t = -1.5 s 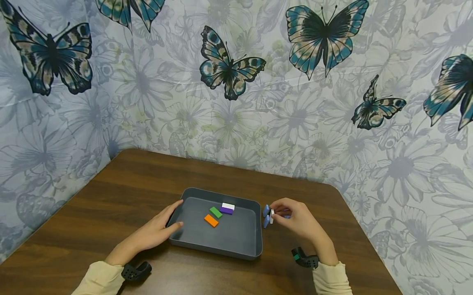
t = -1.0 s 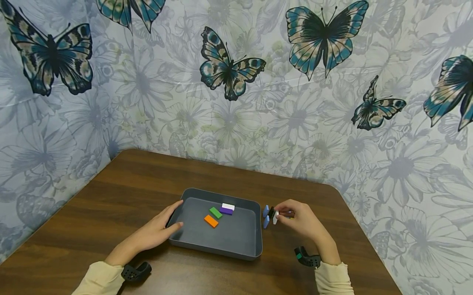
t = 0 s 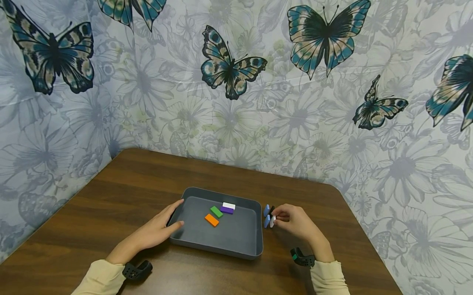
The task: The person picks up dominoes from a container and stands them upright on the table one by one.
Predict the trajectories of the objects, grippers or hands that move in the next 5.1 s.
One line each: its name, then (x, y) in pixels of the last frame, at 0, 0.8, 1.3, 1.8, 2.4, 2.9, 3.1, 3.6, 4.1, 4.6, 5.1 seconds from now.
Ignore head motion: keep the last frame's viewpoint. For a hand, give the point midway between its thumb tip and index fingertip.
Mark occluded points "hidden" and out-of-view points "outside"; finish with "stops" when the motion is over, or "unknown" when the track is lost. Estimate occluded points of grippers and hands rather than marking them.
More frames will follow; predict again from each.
right hand: (273, 221) (273, 222) (274, 221) (275, 214) (267, 210) (257, 209) (255, 209) (243, 207) (233, 206) (222, 208) (212, 215)

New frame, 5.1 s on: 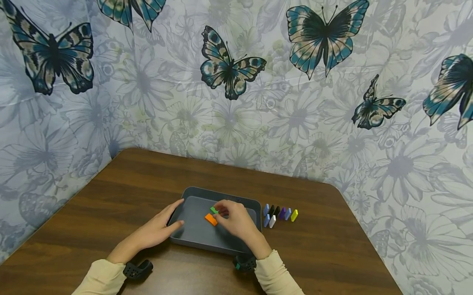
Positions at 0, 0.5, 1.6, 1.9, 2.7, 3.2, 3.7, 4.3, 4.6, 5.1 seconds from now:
orange domino: (211, 220) (209, 219) (211, 218) (211, 218) (212, 216) (213, 214) (213, 213) (217, 210) (223, 206) (233, 202)
right hand: (212, 214) (209, 219) (209, 221) (209, 221) (210, 219) (211, 219) (211, 218) (216, 215) (221, 211) (231, 207)

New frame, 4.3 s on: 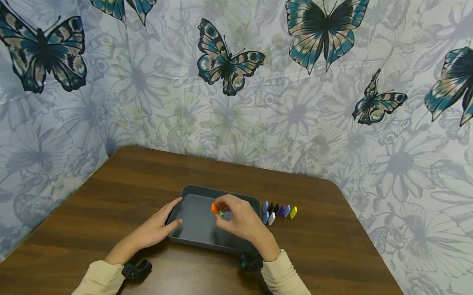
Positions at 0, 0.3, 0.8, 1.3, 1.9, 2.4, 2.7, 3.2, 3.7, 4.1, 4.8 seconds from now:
orange domino: (215, 209) (222, 205) (232, 202) (246, 204) (263, 201) (273, 205) (278, 205) (282, 208) (280, 215) (278, 218) (277, 219)
right hand: (214, 214) (220, 210) (230, 206) (244, 207) (262, 204) (273, 207) (277, 207) (282, 210) (281, 216) (279, 220) (278, 221)

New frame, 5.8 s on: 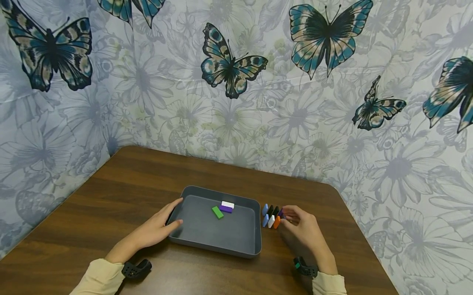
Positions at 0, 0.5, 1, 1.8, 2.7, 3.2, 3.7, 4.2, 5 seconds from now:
right hand: (283, 217) (278, 210) (268, 206) (248, 202) (229, 201) (222, 201) (217, 206) (215, 209) (212, 214)

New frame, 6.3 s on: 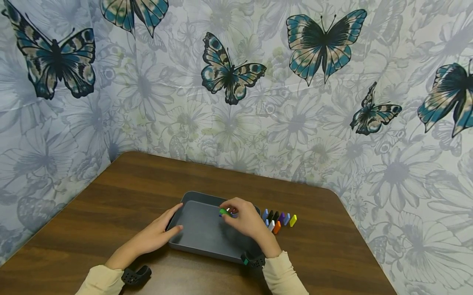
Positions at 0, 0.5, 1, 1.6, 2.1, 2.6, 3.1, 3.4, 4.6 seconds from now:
green domino: (223, 212) (232, 211) (239, 207) (251, 205) (259, 204) (269, 205) (275, 208) (280, 209) (288, 217)
right hand: (221, 214) (229, 214) (237, 210) (248, 208) (258, 207) (268, 207) (275, 209) (280, 210) (289, 217)

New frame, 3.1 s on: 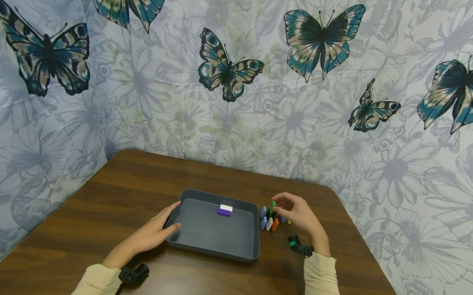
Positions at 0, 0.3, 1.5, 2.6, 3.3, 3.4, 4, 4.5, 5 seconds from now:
green domino: (273, 206) (278, 207) (285, 215) (281, 224) stops
right hand: (273, 207) (278, 208) (286, 215) (282, 225) (282, 225) (283, 224) (285, 214) (281, 204) (271, 202)

